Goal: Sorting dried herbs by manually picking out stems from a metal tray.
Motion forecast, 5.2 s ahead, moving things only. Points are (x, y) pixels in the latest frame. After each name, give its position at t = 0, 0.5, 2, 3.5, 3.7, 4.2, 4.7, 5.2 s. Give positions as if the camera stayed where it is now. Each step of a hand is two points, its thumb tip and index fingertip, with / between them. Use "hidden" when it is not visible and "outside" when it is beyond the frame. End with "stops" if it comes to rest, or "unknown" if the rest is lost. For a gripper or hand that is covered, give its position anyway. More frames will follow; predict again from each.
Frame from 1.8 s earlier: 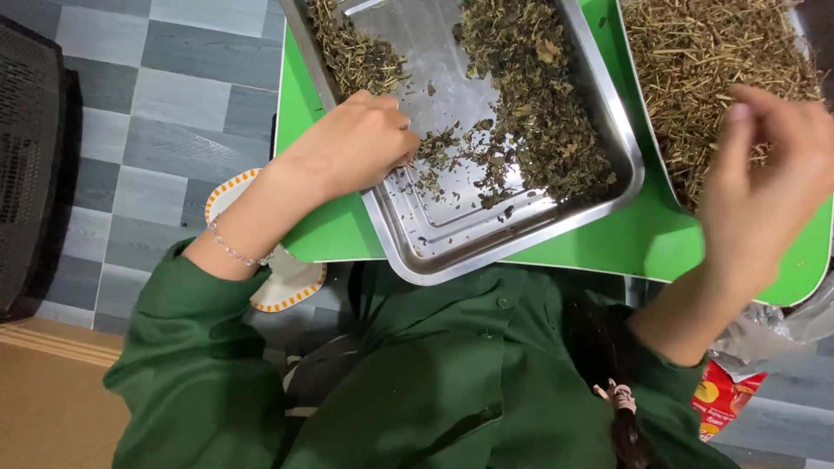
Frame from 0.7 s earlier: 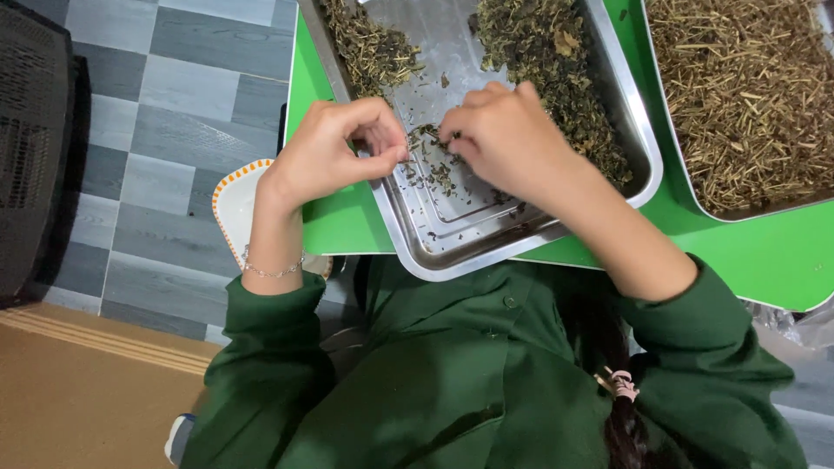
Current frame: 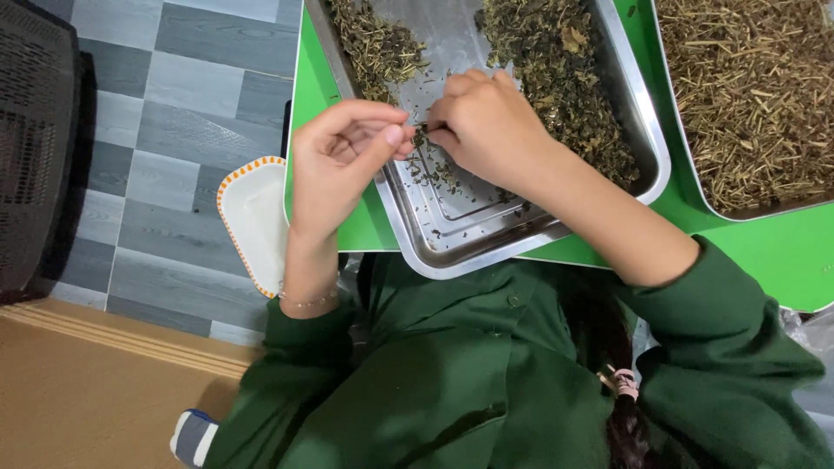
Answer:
left hand: (402, 133)/(402, 117) (416, 130)/(407, 98) (360, 101)/(371, 87) (385, 114)/(403, 88) (376, 112)/(399, 85) (373, 110)/(408, 78) (382, 112)/(422, 85) (383, 108)/(420, 80)
right hand: (437, 131)/(438, 135) (440, 116)/(440, 113) (476, 124)/(464, 115) (478, 135)/(478, 137) (483, 131)/(483, 134) (496, 130)/(480, 134) (467, 127)/(471, 131) (474, 144)/(483, 125)

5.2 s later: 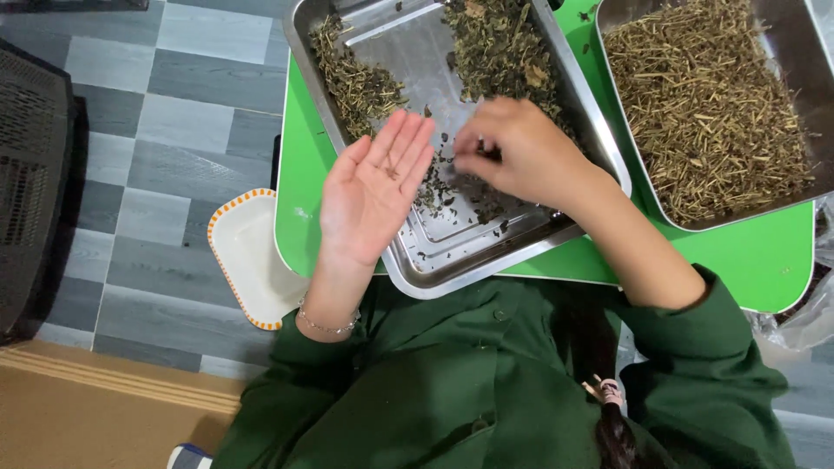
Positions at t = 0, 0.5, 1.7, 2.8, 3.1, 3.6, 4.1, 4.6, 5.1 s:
small bunch of dried herb stems: (390, 168) (381, 164) (394, 169) (384, 171) (368, 168) (342, 169) (328, 167) stops
left hand: (367, 139)/(400, 113) (361, 133)/(390, 111) (378, 135)/(420, 115) (366, 137)/(409, 115) (348, 134)/(388, 109) (317, 140)/(353, 111) (301, 140)/(334, 109) (297, 142)/(328, 113) (304, 144)/(335, 115)
right hand: (453, 168)/(459, 151) (463, 178)/(468, 171) (481, 189)/(480, 181) (468, 186)/(463, 184) (477, 178)/(468, 178) (434, 191)/(419, 186) (410, 173)/(410, 169) (403, 156)/(397, 146) (416, 144)/(415, 139)

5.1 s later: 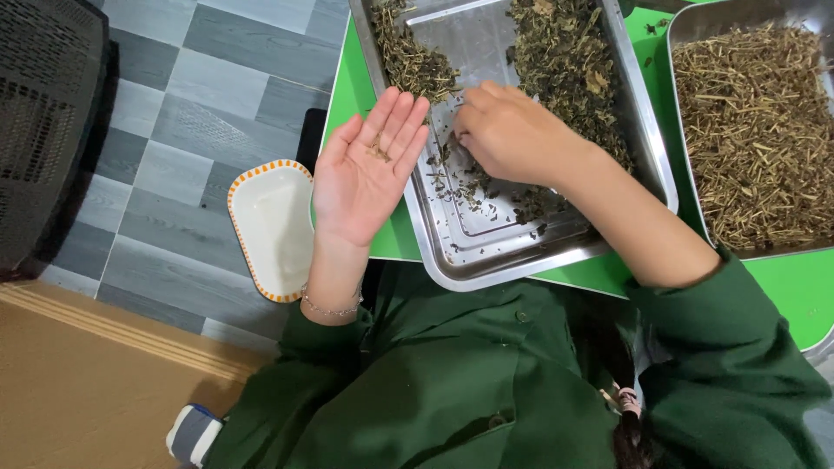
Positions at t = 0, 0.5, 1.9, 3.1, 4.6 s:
small bunch of dried herb stems: (379, 152) (410, 166) (339, 152) (367, 160) (381, 165)
left hand: (359, 119)/(395, 94) (396, 131)/(440, 108) (316, 124)/(342, 91) (348, 131)/(382, 102) (365, 134)/(403, 106)
right hand: (466, 136)/(464, 131) (489, 144)/(494, 145) (443, 159)/(444, 157) (448, 167)/(447, 163) (450, 182)/(455, 176)

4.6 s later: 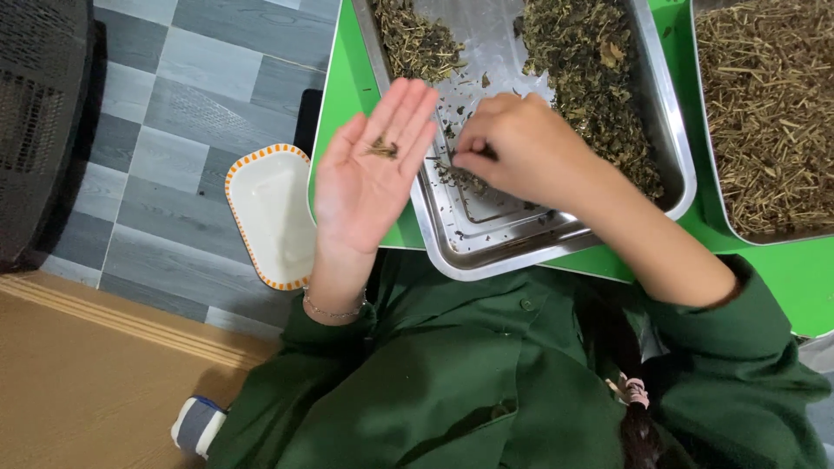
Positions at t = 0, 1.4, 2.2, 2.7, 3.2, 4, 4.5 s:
small bunch of dried herb stems: (382, 149) (408, 146) (342, 136) (338, 143) (344, 147) (332, 145) (345, 138)
left hand: (363, 115)/(404, 84) (391, 108)/(432, 82) (321, 109)/(346, 73) (315, 116)/(335, 84) (318, 120)/(329, 100) (308, 121)/(313, 103) (320, 109)/(328, 89)
right hand: (454, 166)/(460, 159) (461, 128)/(459, 126) (434, 266)/(425, 178) (417, 241)/(436, 150) (443, 197)/(465, 124) (477, 247)/(461, 184) (475, 261)/(492, 173)

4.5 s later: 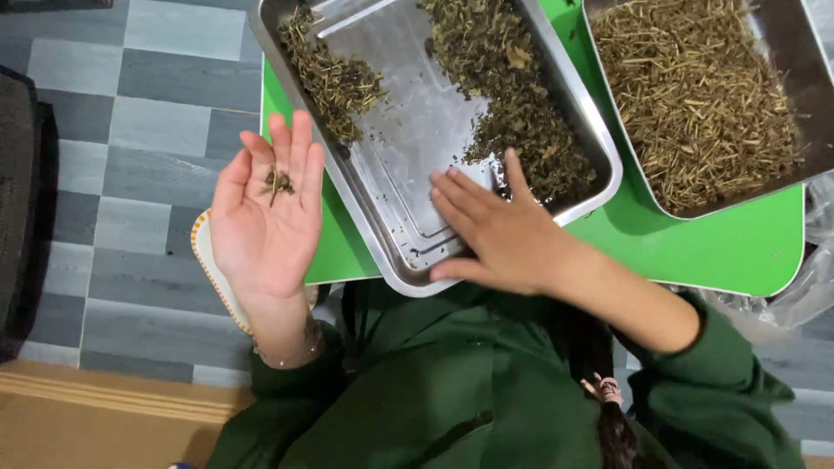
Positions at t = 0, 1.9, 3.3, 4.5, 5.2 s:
small clump of dried leaves and stems: hidden hidden hidden (404, 167) (404, 192)
right hand: (427, 278)/(427, 191) (497, 214)/(501, 203) (483, 227)/(485, 211) (457, 231)/(457, 200) (415, 220)/(392, 175)

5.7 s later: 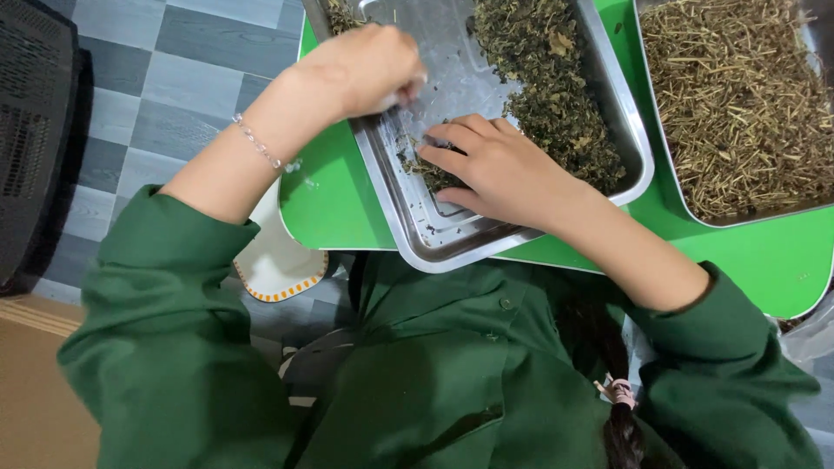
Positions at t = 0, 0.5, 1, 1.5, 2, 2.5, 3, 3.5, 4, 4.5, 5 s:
short dried herb stem: hidden hidden hidden hidden hidden (438, 158) (437, 192) (376, 157) (362, 161) hidden hidden
thin dried herb sprig: hidden hidden hidden hidden hidden hidden hidden hidden hidden (473, 150) (498, 145)
left hand: (389, 90)/(402, 103) (405, 148)/(415, 142) (421, 112)/(415, 121) (415, 72)/(424, 58) (432, 114)/(465, 113) (421, 110)/(480, 113) (404, 105)/(495, 107) (388, 97)/(418, 61) (355, 103)/(377, 64) (456, 154)/(468, 136) (445, 130)/(466, 112)
right hand: (444, 200)/(424, 151) (464, 167)/(457, 152) (451, 158)/(449, 156) (458, 145)/(458, 144) (467, 125)/(466, 112) (485, 141)/(487, 129) (469, 156)/(462, 154) (540, 105)/(543, 102) (485, 140)/(489, 142) (474, 147)/(482, 154) (516, 144)/(515, 156)

